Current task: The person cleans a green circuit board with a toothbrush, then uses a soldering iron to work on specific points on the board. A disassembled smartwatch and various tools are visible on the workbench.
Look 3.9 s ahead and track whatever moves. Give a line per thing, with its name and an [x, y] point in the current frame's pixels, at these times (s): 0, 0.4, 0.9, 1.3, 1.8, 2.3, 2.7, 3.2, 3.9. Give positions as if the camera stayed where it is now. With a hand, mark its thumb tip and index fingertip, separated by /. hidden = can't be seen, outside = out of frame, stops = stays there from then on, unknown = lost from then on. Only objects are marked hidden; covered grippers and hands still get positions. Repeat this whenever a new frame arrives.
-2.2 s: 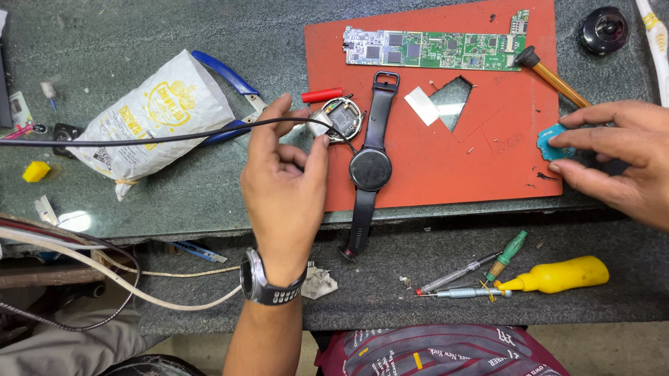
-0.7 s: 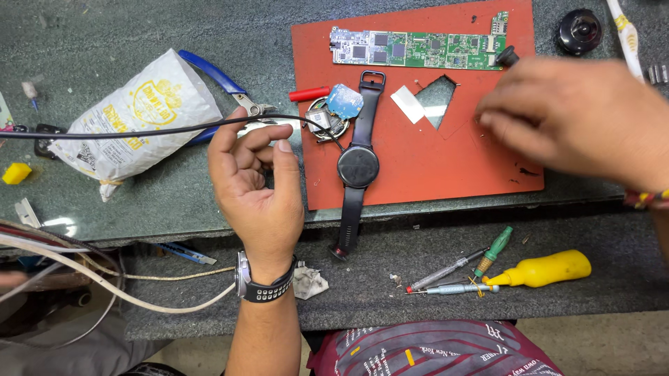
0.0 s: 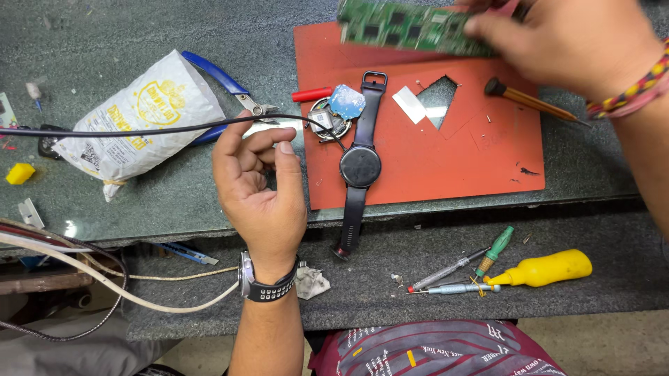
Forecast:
long green circuit board: [426, 29] [500, 155] [478, 164] [495, 150] [498, 147] [508, 149] [502, 151] [473, 187] [465, 214]
white and yellow toothbrush: [633, 33] [633, 33] [633, 33] [633, 33] [633, 33] [633, 33] [633, 33] [613, 36] [578, 41]
yellow squeeze bottle: [545, 268] [545, 268] [545, 268] [545, 268] [524, 262] [617, 224] [613, 207] stops
gold screwdriver with black cap: [531, 101] [531, 101] [531, 101] [531, 101] [531, 101] [531, 101] [531, 101] [531, 101] [539, 72]
left hand: [287, 146]/[250, 122] [277, 150]/[253, 129] [361, 211]/[367, 200] [431, 246]/[443, 220] [433, 230]/[438, 202] [439, 224]/[444, 199] [438, 221]/[440, 198] [423, 258]/[420, 234] [406, 279]/[395, 264]
right hand: [474, 29]/[476, 12] [556, 153]/[543, 147] [535, 138]/[529, 120] [506, 262]/[491, 244] [522, 280]/[495, 255] [582, 257]/[585, 222] [618, 213]/[622, 180] unknown

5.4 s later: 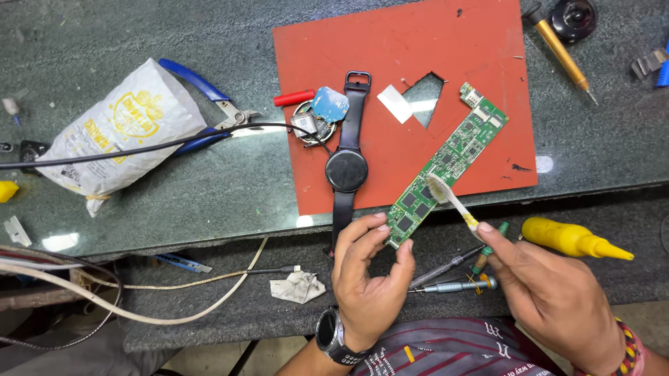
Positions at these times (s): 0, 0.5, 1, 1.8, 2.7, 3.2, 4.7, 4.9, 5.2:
white and yellow toothbrush: [476, 227] [492, 195] [501, 180] [486, 195] [510, 162] [511, 175] [513, 163] stops
left hand: [409, 245]/[385, 226] [407, 248]/[382, 229] [407, 250]/[378, 229] [405, 250]/[375, 228] [408, 252]/[375, 231] stops
right hand: [500, 258]/[493, 218] [512, 248]/[505, 218] [523, 247]/[499, 212] [534, 243]/[510, 214] [541, 224]/[521, 192] [539, 233]/[514, 202] [546, 226]/[518, 196] [543, 229]/[519, 197] [535, 230]/[514, 199]

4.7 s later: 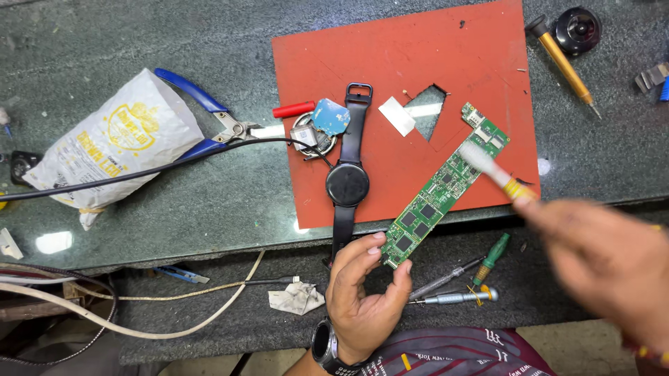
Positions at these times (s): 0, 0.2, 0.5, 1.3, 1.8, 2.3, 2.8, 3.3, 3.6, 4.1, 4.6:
white and yellow toothbrush: [518, 192] [522, 189] [519, 192] [508, 210] [491, 231] [506, 203] [519, 190] [515, 203] [516, 195] [504, 219] [492, 233]
right hand: [547, 237]/[519, 207] [544, 240]/[519, 208] [536, 242]/[514, 211] [537, 251]/[512, 217] [533, 251]/[506, 217] [536, 245]/[514, 213] [538, 245]/[518, 213] [540, 248]/[515, 217] [536, 247]/[517, 215] [535, 255]/[511, 222] [532, 254]/[506, 222]

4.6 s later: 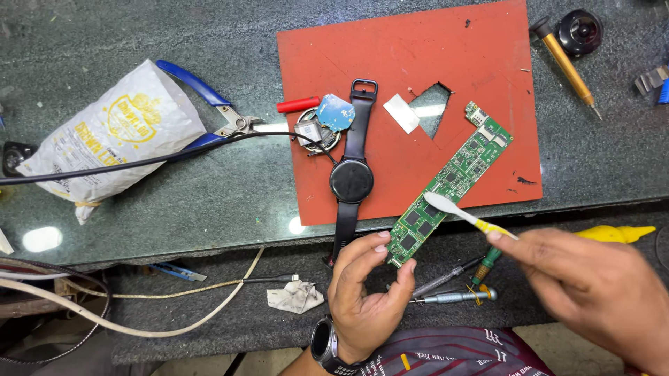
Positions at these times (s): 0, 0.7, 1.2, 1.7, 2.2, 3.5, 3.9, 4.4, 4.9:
long green circuit board: [450, 188] [447, 191] [449, 191] [450, 188] [455, 197] [406, 209] stops
white and yellow toothbrush: [492, 230] [517, 195] [504, 214] [490, 226] [490, 278] [470, 252] stops
black smartwatch with strap: [351, 181] [351, 181] [351, 181] [351, 181] [351, 181] [337, 192] [338, 191] [345, 179] [346, 179]
left hand: [411, 265]/[380, 248] [411, 268]/[379, 252] [411, 268]/[381, 251] [412, 267]/[381, 251] [426, 285]/[390, 254] [352, 192]/[269, 150] [353, 193]/[272, 150] [353, 190]/[291, 155] [357, 201]/[319, 170]
right hand: [531, 251]/[506, 219] [538, 239]/[518, 214] [534, 246]/[513, 218] [523, 256]/[503, 231] [517, 289]/[492, 258] [370, 204]/[313, 190] [369, 207]/[315, 186] [380, 201]/[328, 171] [375, 206]/[327, 168]

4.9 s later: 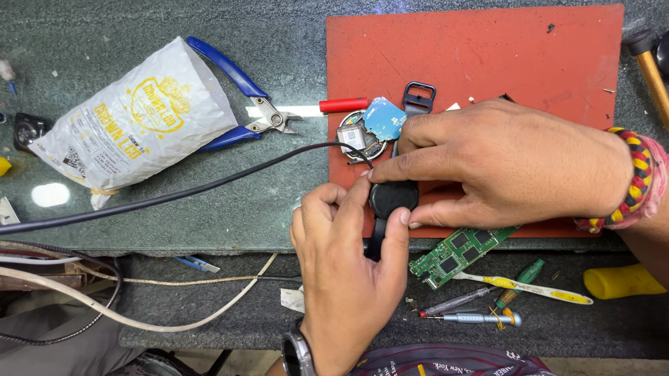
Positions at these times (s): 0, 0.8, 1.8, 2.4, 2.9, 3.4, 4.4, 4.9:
long green circuit board: [470, 247] [470, 247] [470, 247] [470, 247] [470, 247] [470, 247] [470, 247] [517, 239]
white and yellow toothbrush: [514, 285] [514, 285] [514, 285] [514, 285] [514, 285] [514, 285] [502, 287] [545, 298]
black smartwatch with strap: [394, 195] [403, 202] [412, 206] [408, 204] [408, 205] [388, 201] [392, 209] [392, 209]
left hand: [401, 219]/[363, 179] [410, 236]/[374, 182] [417, 258]/[373, 180] [419, 256]/[375, 180] [428, 234]/[382, 182] [405, 227]/[364, 177] [435, 276]/[426, 250] [435, 315]/[453, 293]
right hand: [421, 229]/[372, 178] [421, 227]/[388, 175] [432, 222]/[398, 180] [434, 231]/[398, 179] [436, 161]/[428, 137] [443, 135]/[441, 123] [521, 317]/[516, 289] [573, 315]/[550, 281]

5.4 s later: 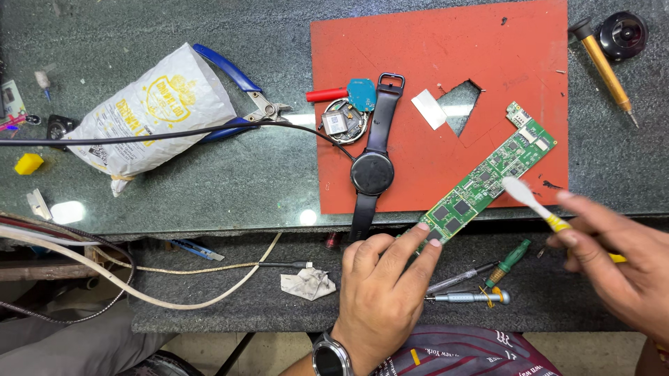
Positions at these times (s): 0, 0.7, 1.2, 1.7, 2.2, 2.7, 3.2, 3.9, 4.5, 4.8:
long green circuit board: [486, 184] [483, 182] [480, 184] [480, 184] [480, 184] [480, 184] [480, 184] [489, 174] [489, 190] [537, 247]
white and yellow toothbrush: [558, 225] [499, 242] [492, 235] [490, 236] [492, 235] [490, 235] [508, 230] stops
black soldering iron: hidden hidden hidden hidden hidden hidden [394, 306] [525, 250] [630, 203] outside
left hand: [424, 266]/[436, 242] [439, 272]/[437, 250] outside outside outside [36, 307]/[23, 297] outside/[407, 373] [473, 256]/[487, 226] [444, 252]/[460, 224] [470, 284]/[490, 265]
right hand: [569, 230]/[557, 198] [523, 262]/[506, 235] [503, 252]/[499, 231] [501, 250]/[499, 232] [501, 249]/[499, 232] [504, 252]/[501, 233] [503, 320]/[543, 308] outside/[659, 227] [619, 215]/[636, 208] [616, 213]/[639, 195]

